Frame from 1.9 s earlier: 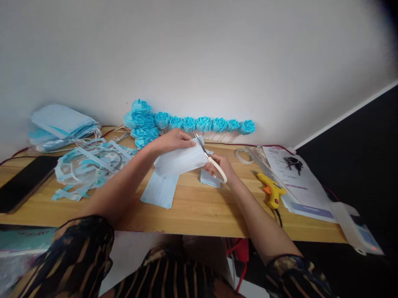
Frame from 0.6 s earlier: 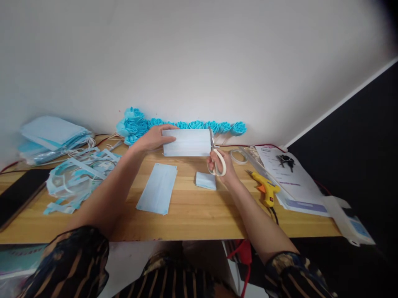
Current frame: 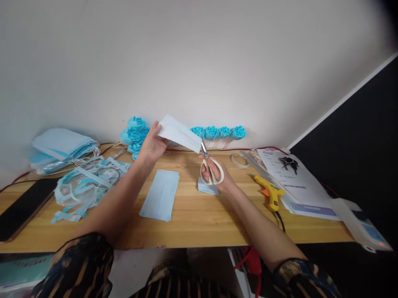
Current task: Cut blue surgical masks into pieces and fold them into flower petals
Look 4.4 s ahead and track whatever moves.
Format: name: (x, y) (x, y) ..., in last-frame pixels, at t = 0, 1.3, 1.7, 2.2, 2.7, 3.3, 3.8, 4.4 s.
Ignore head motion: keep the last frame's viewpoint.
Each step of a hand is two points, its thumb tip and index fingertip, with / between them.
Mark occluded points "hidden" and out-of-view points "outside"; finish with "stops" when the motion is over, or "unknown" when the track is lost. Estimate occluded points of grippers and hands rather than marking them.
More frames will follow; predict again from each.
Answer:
light blue surgical mask: (180, 133) (179, 138) (198, 155) (203, 152) (205, 165) (203, 169) (197, 160) (199, 175)
white-handled scissors: (208, 161) (221, 167) (237, 172) stops
left hand: (163, 124)/(162, 120) (189, 142)/(184, 137) (207, 164)/(203, 160) (196, 151)/(194, 155) (199, 153)/(196, 159) (192, 150)/(189, 158) (188, 145)/(189, 152) (203, 164)/(203, 164)
right hand: (206, 157)/(199, 157) (220, 167)/(221, 161) (207, 157)/(206, 163) (219, 153)/(214, 155) (215, 154)/(212, 160) (222, 152)/(220, 164) (206, 159)/(203, 163) (207, 162)/(204, 161)

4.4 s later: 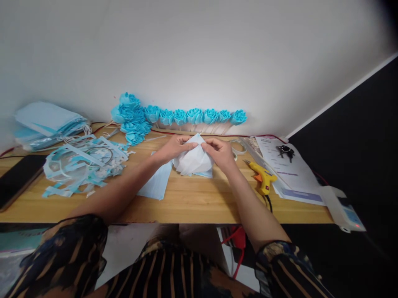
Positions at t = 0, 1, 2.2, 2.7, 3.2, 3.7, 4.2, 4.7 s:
light blue surgical mask: (194, 156) (194, 156) (177, 127) (180, 130) (159, 124) (161, 123) (151, 118) (155, 121)
white-handled scissors: (234, 155) (234, 155) (234, 155) (234, 155) (219, 155) (212, 155) (198, 157) (189, 150)
left hand: (199, 145)/(199, 146) (197, 153)/(195, 156) (184, 133)/(180, 129) (191, 141)/(186, 136) (170, 130)/(165, 125) (171, 127)/(168, 121) (165, 123)/(159, 116) (169, 129)/(165, 121)
right hand: (203, 143)/(200, 143) (209, 139)/(206, 140) (194, 148)/(190, 136) (190, 153)/(189, 144) (220, 156)/(221, 153) unknown

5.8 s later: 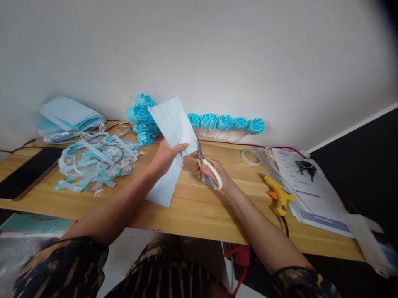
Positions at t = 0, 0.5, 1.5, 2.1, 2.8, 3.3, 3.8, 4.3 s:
light blue surgical mask: (173, 126) (175, 128) (174, 127) (174, 128) (175, 128) (173, 128) (178, 130) (182, 133)

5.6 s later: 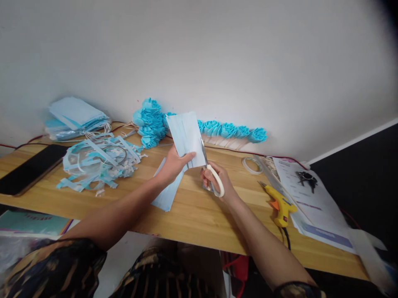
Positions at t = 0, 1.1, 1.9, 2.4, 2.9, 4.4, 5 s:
light blue surgical mask: (186, 140) (186, 141) (182, 141) (184, 142) (190, 148) stops
left hand: (197, 152)/(189, 143) (197, 152)/(189, 143) (192, 146)/(185, 133) (193, 148)/(186, 136) (198, 154)/(191, 143) stops
right hand: (202, 168)/(202, 172) (200, 169)/(200, 171) (198, 170)/(198, 173) (200, 170)/(197, 169) (202, 169)/(195, 162) (203, 167)/(197, 164) (203, 167)/(201, 171)

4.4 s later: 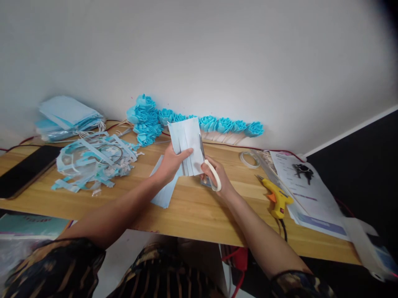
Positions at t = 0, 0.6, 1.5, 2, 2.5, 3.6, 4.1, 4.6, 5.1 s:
light blue surgical mask: (187, 147) (187, 147) (187, 147) (184, 148) (182, 151) (187, 155) stops
left hand: (194, 148)/(187, 139) (193, 149)/(186, 139) (194, 149)/(186, 138) (187, 138)/(187, 136) (189, 141)/(187, 141) stops
right hand: (200, 163)/(194, 160) (200, 162)/(198, 167) (199, 162)/(198, 168) (198, 163)/(200, 171) (196, 167)/(192, 167) (199, 164)/(195, 166) (199, 164)/(199, 170) stops

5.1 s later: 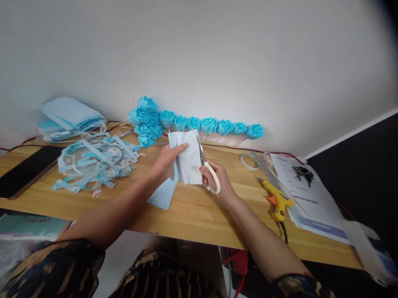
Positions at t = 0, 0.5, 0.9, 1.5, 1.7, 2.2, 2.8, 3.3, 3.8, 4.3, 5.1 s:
light blue surgical mask: (186, 156) (185, 157) (183, 158) (188, 164) (188, 164) (188, 164) (188, 163) (188, 163) (187, 163) (181, 156) (197, 169)
white-handled scissors: (205, 164) (204, 165) (202, 165) (205, 164) (205, 164) (205, 164) (205, 163) (205, 163) (206, 163) (202, 167) (226, 157)
left hand: (190, 144)/(189, 145) (192, 144)/(190, 146) (193, 146)/(190, 147) (198, 155)/(194, 157) (199, 155)/(194, 157) (198, 155)/(194, 155) (198, 155)/(195, 155) (198, 155)/(195, 155) (197, 154)/(195, 153) (189, 145)/(188, 145) (205, 162)/(201, 162)
right hand: (197, 166)/(198, 170) (194, 169)/(194, 169) (195, 167)/(191, 161) (198, 165)/(197, 167) (198, 165)/(197, 168) (198, 165)/(200, 171) (199, 165)/(201, 172) (198, 165)/(200, 171) (199, 165)/(203, 172) (201, 171)/(193, 168) (208, 163)/(215, 147)

